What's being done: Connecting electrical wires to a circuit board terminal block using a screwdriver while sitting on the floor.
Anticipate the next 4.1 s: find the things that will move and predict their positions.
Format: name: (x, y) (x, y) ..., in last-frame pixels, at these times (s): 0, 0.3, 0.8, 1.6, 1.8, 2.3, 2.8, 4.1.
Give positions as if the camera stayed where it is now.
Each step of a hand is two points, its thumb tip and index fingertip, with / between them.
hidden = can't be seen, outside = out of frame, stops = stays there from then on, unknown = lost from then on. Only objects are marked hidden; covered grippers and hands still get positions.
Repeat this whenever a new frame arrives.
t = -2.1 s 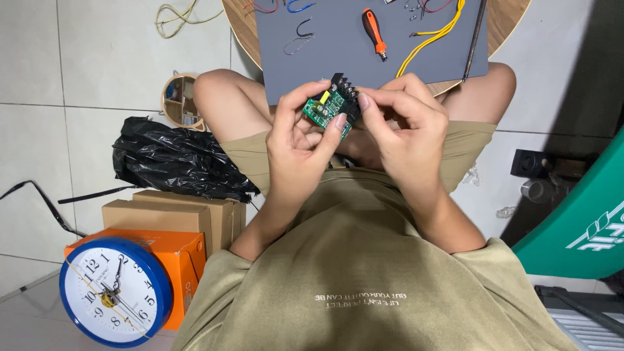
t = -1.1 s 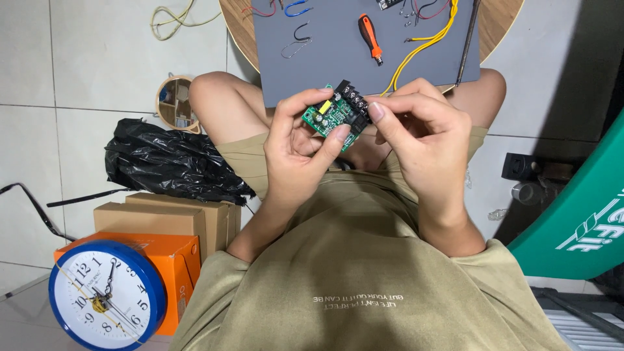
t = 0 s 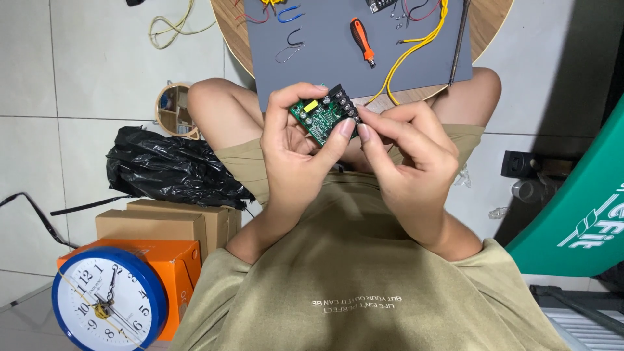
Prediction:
short brown jumper wire: hidden hidden hidden (365, 124) (369, 118) (384, 106) (361, 116) (357, 120)
left hand: (347, 132)/(317, 92) (345, 133)/(312, 93) (343, 134)/(311, 95) (336, 134)/(300, 98) (335, 129)/(300, 93) (338, 128)/(300, 91) (338, 130)/(301, 94) (346, 148)/(305, 97)
right hand: (361, 131)/(363, 110) (358, 134)/(362, 112) (358, 137)/(360, 115) (370, 132)/(379, 121) (378, 120)/(386, 113) (390, 107)/(409, 101) (361, 120)/(372, 110) (360, 119)/(365, 121)

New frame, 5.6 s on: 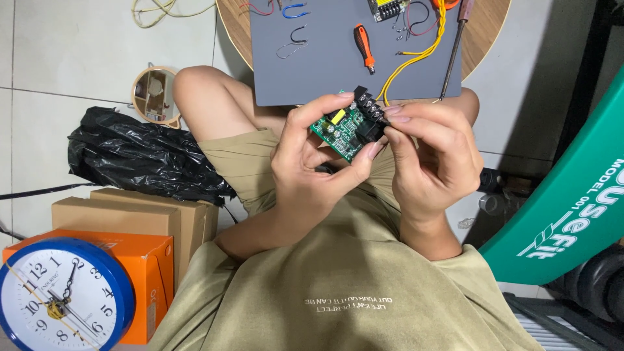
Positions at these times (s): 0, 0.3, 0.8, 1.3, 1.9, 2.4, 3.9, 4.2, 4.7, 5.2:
green circuit board with terminal block: (349, 124) (352, 125) (352, 124) (351, 125) (352, 124) (350, 123) (315, 47) (317, 51) (325, 57) (324, 58)
long screwdriver with purple handle: (461, 27) (461, 27) (461, 27) (461, 27) (461, 27) (461, 27) (461, 27) (467, 20) (524, 57) (424, 49)
left hand: (374, 156)/(344, 97) (377, 154)/(346, 98) (377, 153)/(349, 98) (377, 151)/(347, 100) (377, 150)/(349, 98) (377, 142)/(351, 97) (332, 70)/(312, 27) (334, 72)/(315, 29) (339, 76)/(325, 36) (337, 74)/(324, 37)
right hand: (384, 123)/(403, 123) (389, 120)/(406, 120) (389, 116)/(403, 121) (386, 112)/(401, 124) (390, 104)/(396, 132) (382, 102)/(396, 147) (430, 38)/(440, 15) (464, 9)/outside (515, 53)/(584, 38) (417, 48)/(494, 30)

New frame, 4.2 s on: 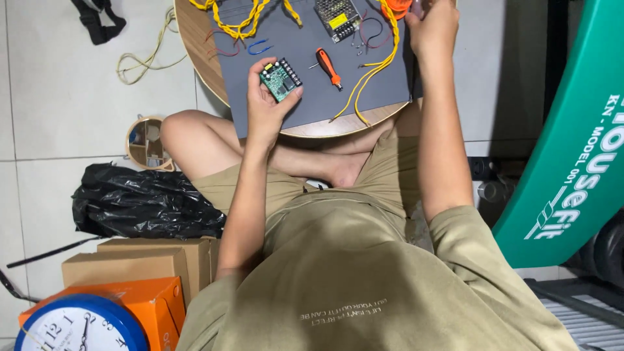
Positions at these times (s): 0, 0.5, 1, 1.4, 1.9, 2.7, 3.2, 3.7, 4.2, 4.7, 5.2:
green circuit board with terminal block: (280, 79) (288, 83) (287, 84) (288, 84) (288, 84) (288, 84) (287, 83) (287, 88) (283, 93) (229, 96) (231, 114)
long screwdriver with purple handle: (416, 24) (458, 55) (363, 66) (354, 65) (344, 67) (336, 73) (333, 73) (352, 76) (427, 70) (401, 61) (383, 63)
left hand: (300, 95)/(274, 61) (305, 98)/(283, 66) (303, 96)/(283, 67) (304, 97)/(283, 68) (304, 96)/(283, 69) (303, 98)/(284, 68) (302, 98)/(284, 68) (304, 103)/(285, 73) (298, 111)/(281, 74) (251, 110)/(218, 74) (255, 134)/(216, 83)
right hand: (412, 16)/(423, 1) (453, 52)/(504, 31) (364, 64)/(418, 40) (358, 61)/(407, 39) (352, 61)/(397, 37) (357, 65)/(390, 36) (359, 68)/(393, 32) (355, 73)/(405, 27) (429, 47)/(459, 27) (410, 46)/(424, 29) (325, 73)/(324, 58)

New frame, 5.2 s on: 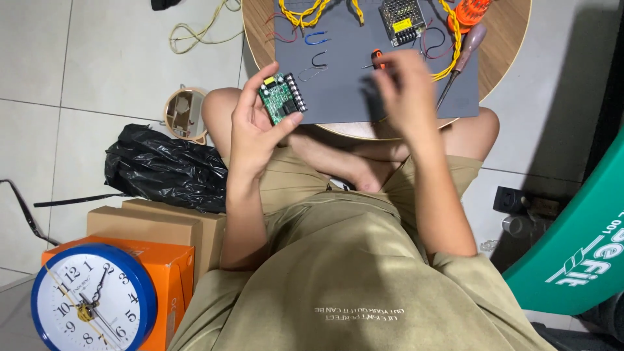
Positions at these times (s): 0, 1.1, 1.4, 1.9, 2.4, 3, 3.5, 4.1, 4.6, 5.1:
green circuit board with terminal block: (282, 98) (329, 161) (344, 175) (348, 181) (348, 177) (347, 174) (347, 172) (342, 170) stops
short blue jumper wire: (313, 39) (405, 83) (437, 136) (409, 164) (403, 158) (402, 157) (400, 154) (391, 165) (390, 168) (389, 160)
left hand: (300, 122)/(274, 66) (339, 196)/(323, 130) (346, 211)/(340, 143) (359, 213)/(348, 149) (359, 208)/(348, 146) (358, 207)/(348, 144) (355, 202)/(348, 142) (344, 206)/(345, 132) (346, 206)/(344, 132) (346, 200)/(343, 130)
right hand: (377, 76)/(380, 61) (394, 88)/(400, 73) (448, 138)/(461, 128) (414, 165)/(430, 161) (408, 160)/(428, 156) (409, 158)/(431, 155) (411, 157)/(430, 153) (395, 170)/(417, 163) (392, 174)/(413, 167) (391, 168)/(410, 163)

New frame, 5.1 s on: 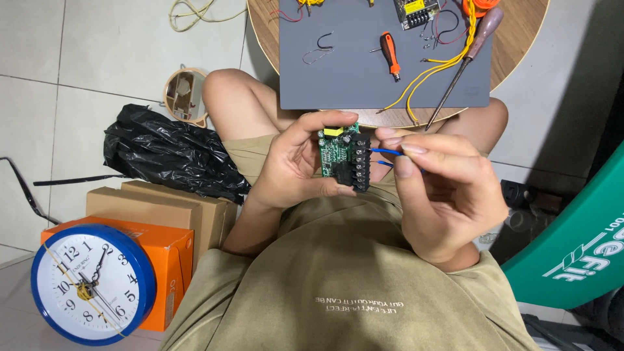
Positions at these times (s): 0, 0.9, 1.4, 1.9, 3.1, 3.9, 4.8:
green circuit board with terminal block: (344, 158) (338, 146) (339, 148) (340, 146) (355, 87) (354, 79) (345, 64)
short blue jumper wire: (394, 153) (401, 138) (400, 134) (398, 130) (406, 79) (400, 67) (376, 50)
left hand: (347, 192)/(346, 117) (345, 185)/(338, 110) (345, 187)/(338, 112) (348, 184)/(340, 108) (368, 127)/(355, 41) (371, 106)/(360, 43) (358, 90)/(347, 38)
right hand: (396, 161)/(417, 157) (382, 154)/(398, 123) (386, 147)/(402, 115) (388, 137)/(403, 113) (394, 92)/(406, 66) (383, 75)/(395, 46) (474, 33)/(486, 27)

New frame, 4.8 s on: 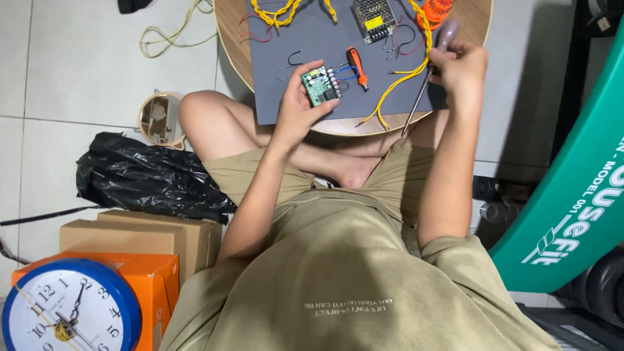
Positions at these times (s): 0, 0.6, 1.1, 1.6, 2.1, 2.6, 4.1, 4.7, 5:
long screwdriver with purple handle: (432, 68) (486, 75) (429, 81) (422, 80) (421, 80) (422, 80) (388, 74) (381, 86) (380, 83)
right hand: (433, 52)/(442, 46) (485, 70)/(586, 60) (421, 81)/(494, 70) (415, 80)/(482, 70) (411, 79)/(478, 69) (413, 79)/(480, 68) (375, 79)/(394, 52) (388, 85)/(390, 54) (387, 83)/(388, 49)

